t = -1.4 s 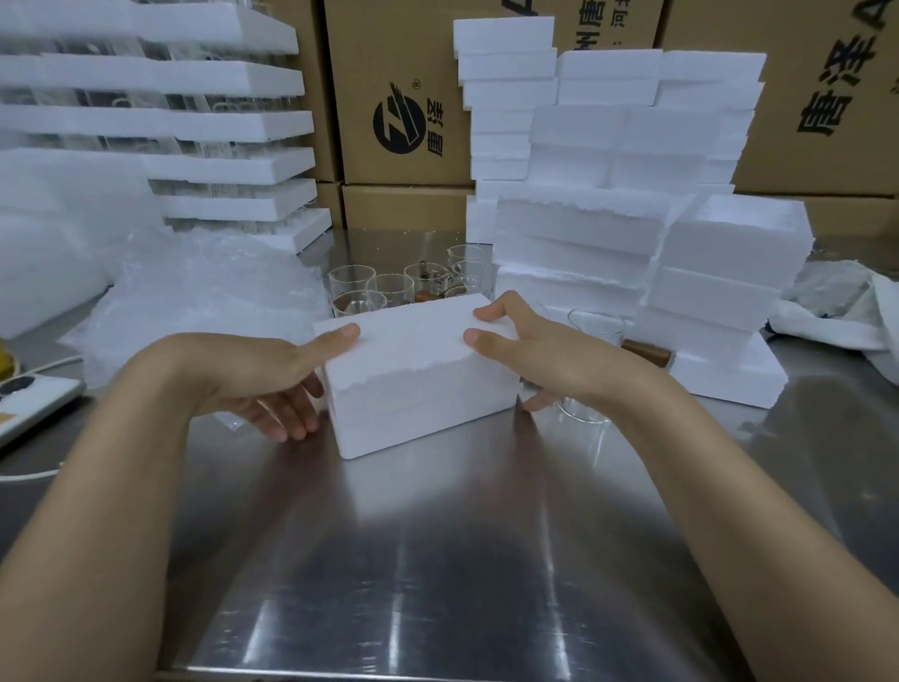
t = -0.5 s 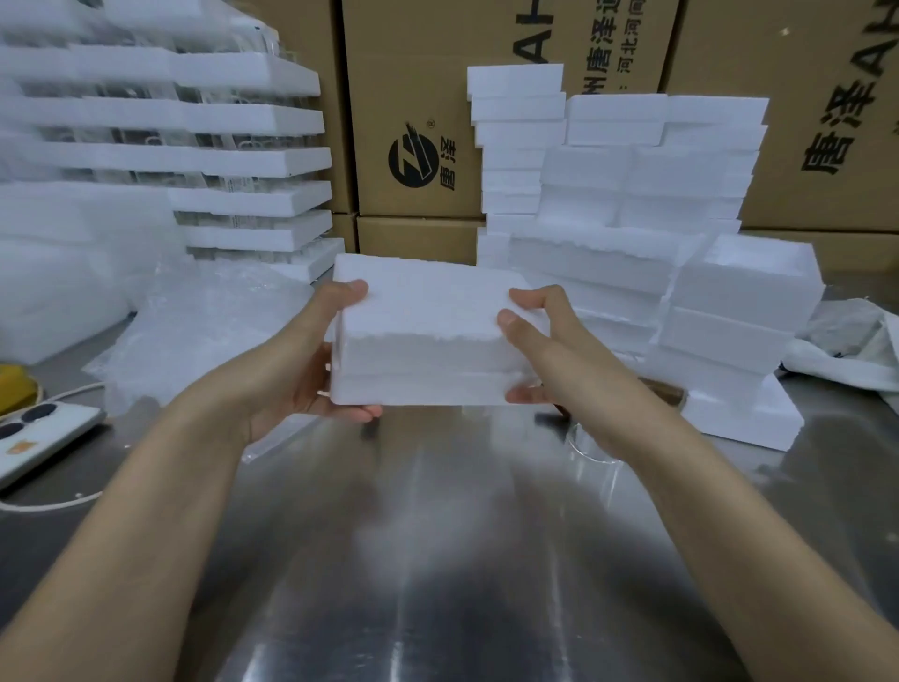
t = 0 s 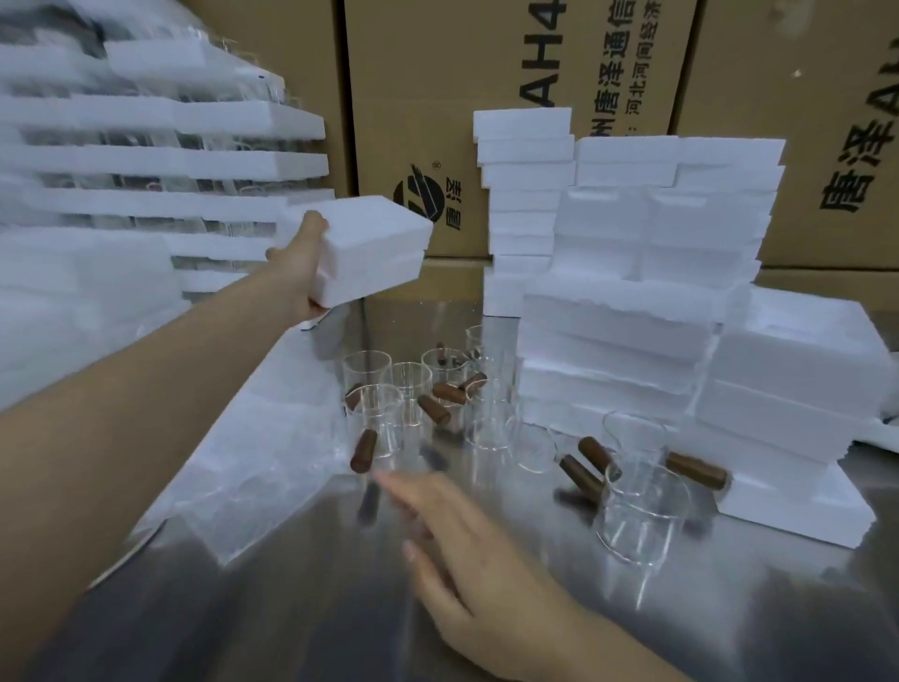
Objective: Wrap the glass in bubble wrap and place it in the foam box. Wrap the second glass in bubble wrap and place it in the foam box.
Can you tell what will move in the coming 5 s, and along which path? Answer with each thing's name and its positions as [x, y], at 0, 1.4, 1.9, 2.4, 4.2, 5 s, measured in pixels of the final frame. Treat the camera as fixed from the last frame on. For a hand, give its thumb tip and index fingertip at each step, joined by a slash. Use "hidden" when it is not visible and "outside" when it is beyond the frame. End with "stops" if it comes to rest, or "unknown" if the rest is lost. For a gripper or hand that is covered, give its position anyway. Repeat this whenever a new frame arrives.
closed white foam box: [362, 249] [403, 320] [406, 318] [404, 317] [401, 317] [399, 331]
glass cup with wooden handle: [535, 447] [535, 447] [535, 447] [535, 447] [535, 447] [498, 456]
left hand: [327, 219]/[329, 247] [377, 333]/[362, 294] [403, 319]/[384, 285] [405, 314]/[371, 283] [397, 337]/[344, 286] [480, 427]/[501, 425]
right hand: [399, 545]/[365, 469] [403, 542]/[364, 534] [389, 523]/[381, 519] [390, 519]/[379, 521] [394, 549]/[391, 548] [505, 471]/[488, 482]

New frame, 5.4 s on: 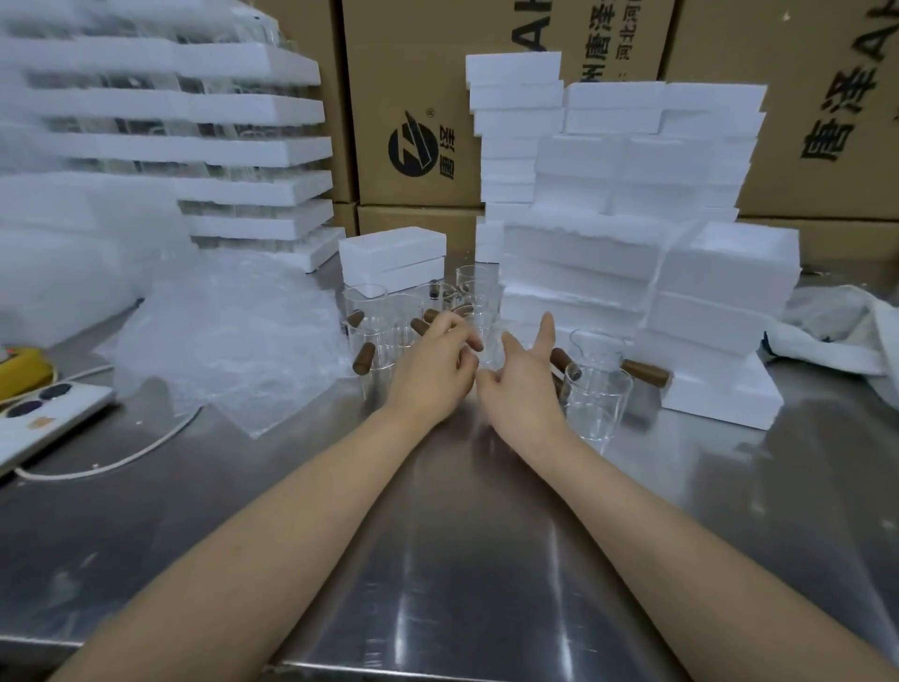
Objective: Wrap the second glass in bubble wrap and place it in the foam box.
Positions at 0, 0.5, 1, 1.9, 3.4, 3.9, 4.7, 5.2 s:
glass cup with wooden handle: [490, 354] [491, 317] [463, 302] [470, 300] [473, 306] stops
left hand: [466, 347]/[479, 348] [463, 316]/[469, 300] [438, 299]/[447, 299] [467, 313]/[477, 316] [485, 339]/[463, 306] [480, 339]/[458, 302] [446, 315]/[451, 286] [472, 315]/[479, 304]
right hand: [486, 367]/[500, 336] [476, 353]/[512, 292] [470, 345]/[467, 341] [475, 335]/[453, 330] [466, 356]/[447, 355] [467, 353]/[446, 359] [497, 313]/[480, 332] [482, 321]/[494, 320]

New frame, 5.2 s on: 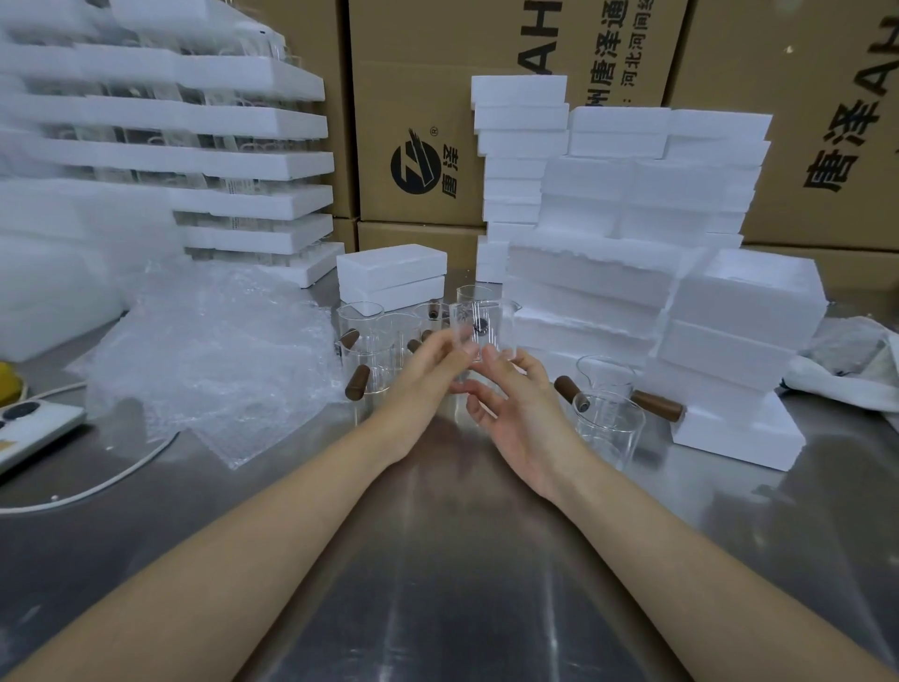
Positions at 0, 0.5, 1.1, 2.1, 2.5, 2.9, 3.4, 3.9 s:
glass cup with wooden handle: [480, 332] [465, 329] [469, 351] [468, 367] [499, 344] [526, 333] [517, 338] [460, 360]
bubble wrap sheet: hidden hidden hidden [230, 338] [281, 268] [421, 282] [421, 354] [442, 338]
left hand: [474, 340]/[482, 328] [448, 339]/[479, 335] [473, 350]/[477, 332] [279, 361]/[286, 353] [408, 280]/[413, 265] [428, 309]/[433, 271] [412, 301]/[408, 314] [442, 313]/[436, 311]
right hand: [486, 347]/[497, 345] [495, 345]/[494, 342] [476, 369]/[487, 358] [464, 364]/[464, 340] [511, 333]/[491, 343] [543, 317]/[511, 326] [538, 320]/[519, 307] [450, 374]/[455, 392]

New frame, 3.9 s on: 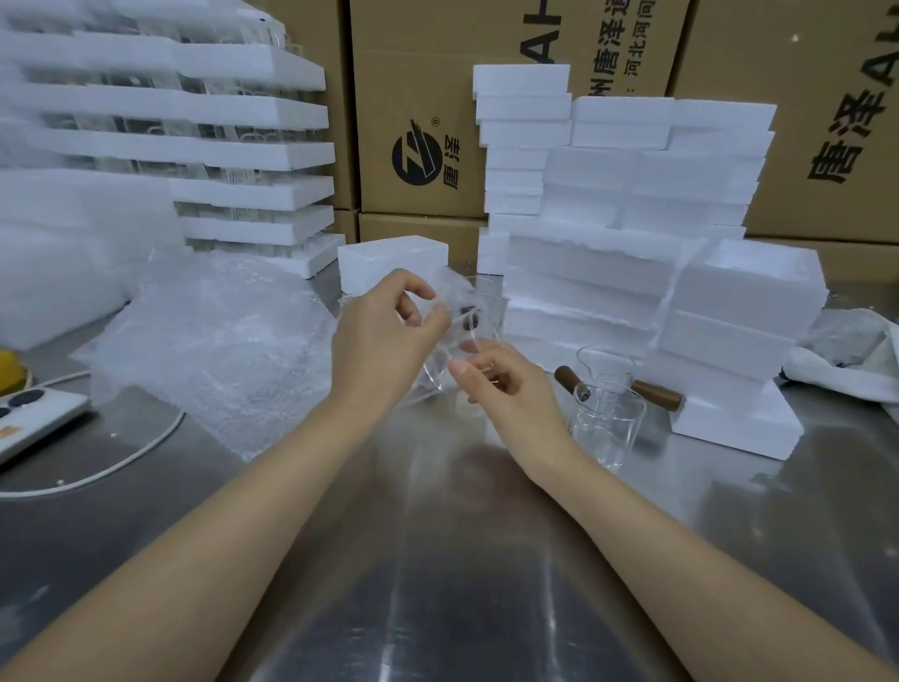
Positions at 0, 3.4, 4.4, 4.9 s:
glass cup with wooden handle: [461, 349] [453, 310] [461, 359] [481, 334]
bubble wrap sheet: [442, 326] [477, 353] [425, 394] [471, 284]
left hand: [443, 302]/[438, 299] [445, 324]/[423, 276] [443, 328]/[458, 314] [442, 302]/[432, 285]

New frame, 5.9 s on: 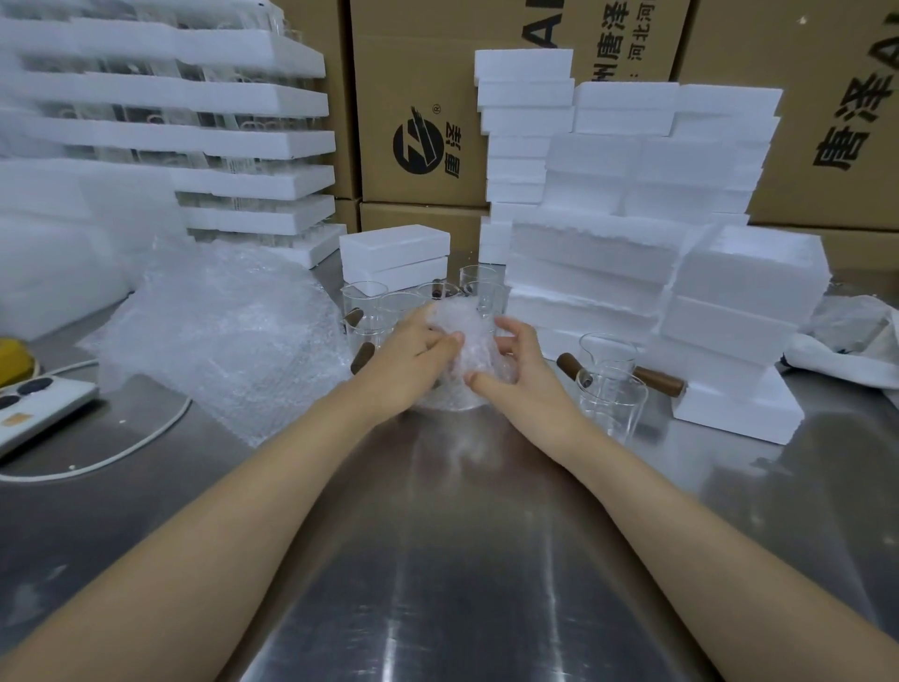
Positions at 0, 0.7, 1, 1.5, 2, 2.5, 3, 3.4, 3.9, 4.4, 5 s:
glass cup with wooden handle: [461, 368] [478, 384] [485, 383] [484, 378] [487, 377] [484, 378] [478, 377] [469, 377] [475, 380] [467, 378] [467, 376]
bubble wrap sheet: [459, 352] [477, 381] [485, 379] [484, 377] [487, 376] [484, 377] [478, 374] [467, 377] [475, 378] [458, 378] [465, 374]
left hand: [458, 330]/[442, 374] [477, 341]/[478, 366] [494, 354]/[478, 383] [504, 390]/[495, 363] [510, 376]/[497, 352] [507, 377]/[490, 375] [498, 370]/[491, 355] [448, 330]/[457, 338] [481, 356]/[473, 376] [444, 343]/[442, 351] [432, 378]/[463, 324]
right hand: [465, 371]/[484, 320] [481, 353]/[483, 349] [494, 350]/[481, 348] [495, 345]/[488, 334] [495, 347]/[487, 339] [499, 352]/[483, 348] [499, 350]/[479, 352] [498, 380]/[469, 350] [490, 376]/[469, 353] [469, 400]/[462, 333] [462, 406]/[457, 330]

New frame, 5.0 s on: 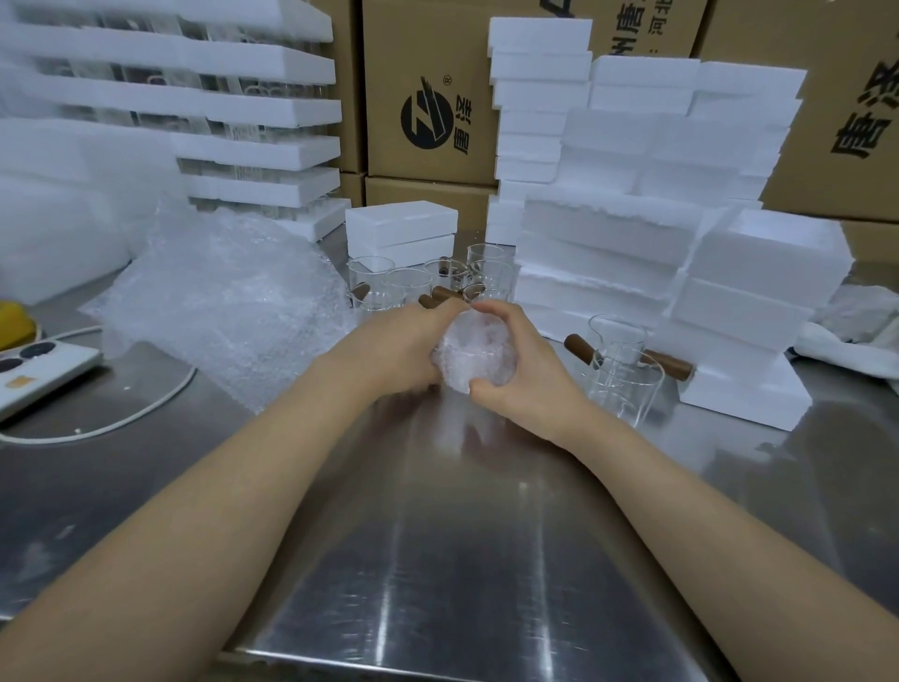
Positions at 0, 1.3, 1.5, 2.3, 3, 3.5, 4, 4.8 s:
glass cup with wooden handle: [475, 353] [488, 350] [502, 338] [492, 353] [480, 343] [476, 343] [514, 306] [485, 364]
bubble wrap sheet: [473, 352] [488, 348] [502, 335] [489, 353] [475, 342] [468, 342] [510, 303] [484, 361]
white foam tray with recesses: [610, 221] [610, 221] [610, 221] [610, 221] [642, 219] [624, 10] [356, 246] [471, 394]
left hand: [439, 355]/[472, 301] [450, 348]/[475, 312] [489, 297]/[505, 264] [622, 230]/[621, 190] [626, 257]/[613, 203] [605, 74]/[563, 38] [297, 218]/[257, 221] [431, 336]/[382, 285]
right hand: [470, 383]/[467, 306] [475, 368]/[501, 305] [461, 366]/[504, 292] [465, 367]/[496, 304] [464, 369]/[497, 285] [468, 368]/[491, 294] [483, 317]/[546, 247] [446, 368]/[512, 342]

